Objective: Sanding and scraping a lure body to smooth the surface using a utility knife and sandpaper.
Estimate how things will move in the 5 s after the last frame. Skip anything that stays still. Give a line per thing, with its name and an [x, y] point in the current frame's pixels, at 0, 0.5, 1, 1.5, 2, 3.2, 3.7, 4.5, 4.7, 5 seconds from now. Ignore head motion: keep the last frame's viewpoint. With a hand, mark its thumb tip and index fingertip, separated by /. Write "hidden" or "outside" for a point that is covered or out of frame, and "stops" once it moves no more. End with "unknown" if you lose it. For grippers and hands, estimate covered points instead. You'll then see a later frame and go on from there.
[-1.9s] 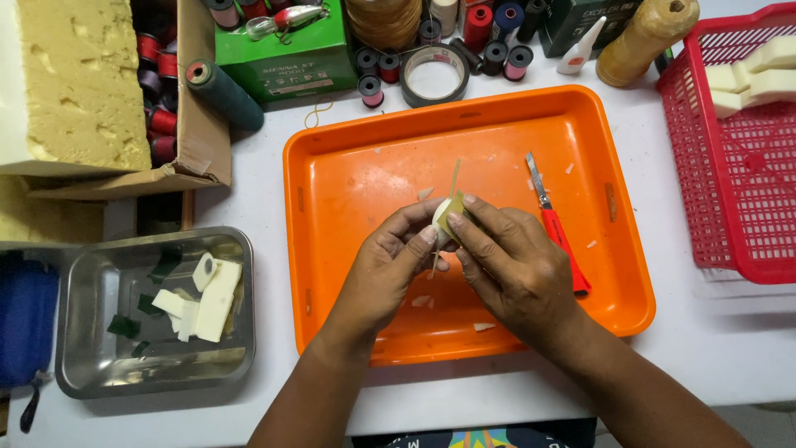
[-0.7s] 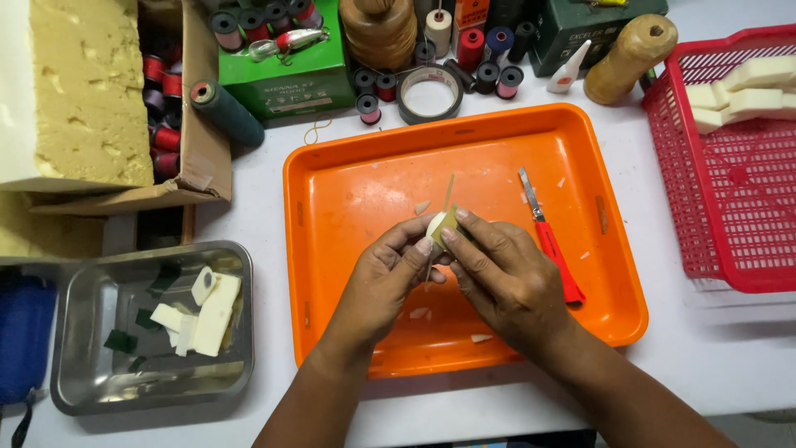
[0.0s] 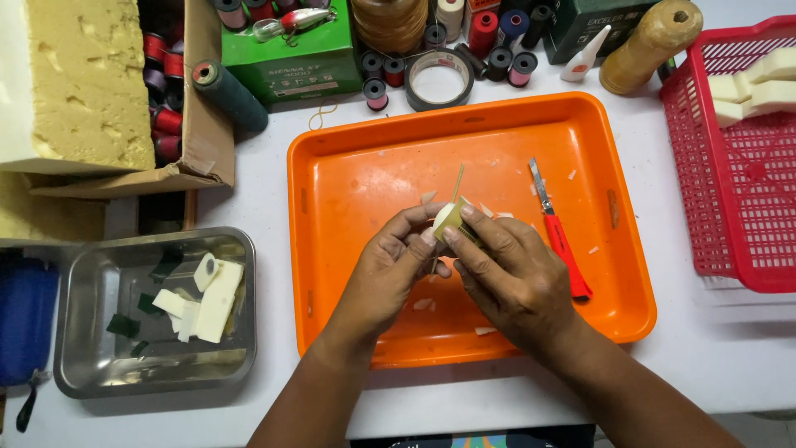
folded olive sandpaper piece: [455, 223] [453, 226] [455, 221] [460, 217] [453, 228] [461, 234] [460, 237] [452, 230] [453, 229] [444, 235]
left hand: [431, 232]/[443, 202] [430, 230]/[444, 201] [437, 232]/[447, 199] [438, 234]/[449, 207] [429, 227]/[445, 204] [427, 232]/[444, 209] [426, 234]/[443, 213] [427, 231]/[446, 216] [425, 236]/[444, 221] [427, 228]/[442, 207]
right hand: [461, 256]/[447, 230] [453, 261]/[438, 238] [462, 255]/[444, 231] [471, 249]/[456, 222] [460, 259]/[444, 236] [458, 263]/[440, 237] [454, 268]/[435, 239] [459, 263]/[444, 230] [459, 263]/[444, 232] [451, 269]/[435, 249]

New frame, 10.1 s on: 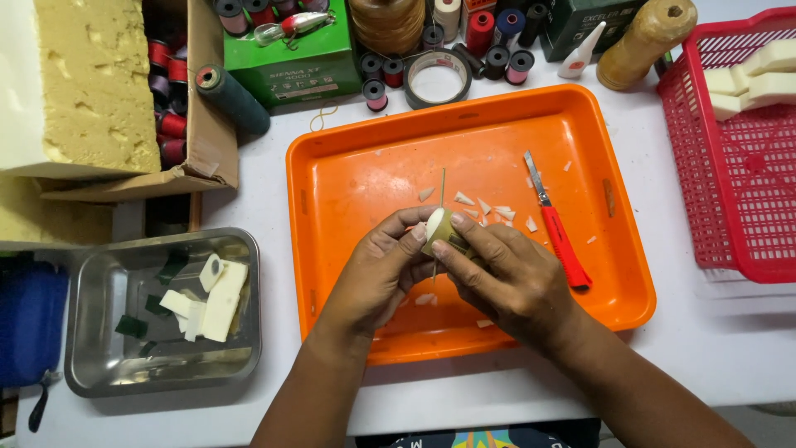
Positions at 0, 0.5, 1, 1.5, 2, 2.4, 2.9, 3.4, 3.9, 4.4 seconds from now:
right hand: [452, 261]/[433, 246] [453, 263]/[436, 240] [459, 260]/[443, 234] [456, 262]/[437, 239] [453, 269]/[434, 249] [452, 264]/[435, 245] [459, 263]/[440, 235] [458, 261]/[441, 235] [456, 258]/[443, 233] [453, 274]/[436, 249]

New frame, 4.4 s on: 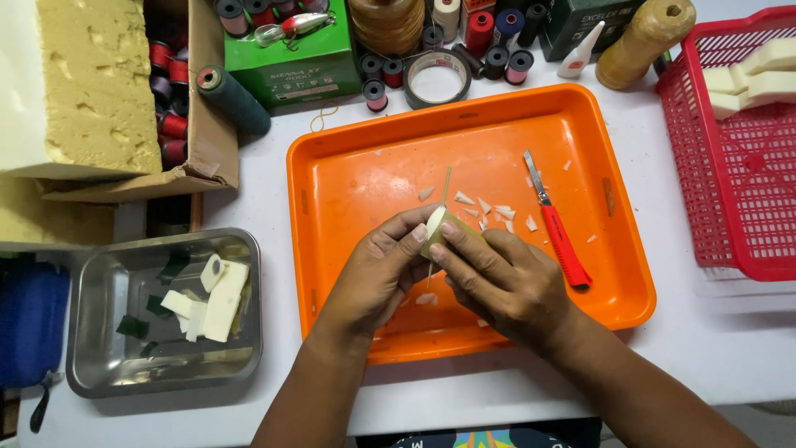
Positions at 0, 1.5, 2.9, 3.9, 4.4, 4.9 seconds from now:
right hand: [454, 273]/[437, 249] [448, 276]/[431, 257] [461, 260]/[444, 234] [449, 273]/[432, 256] [453, 266]/[435, 248] [457, 265]/[440, 244]

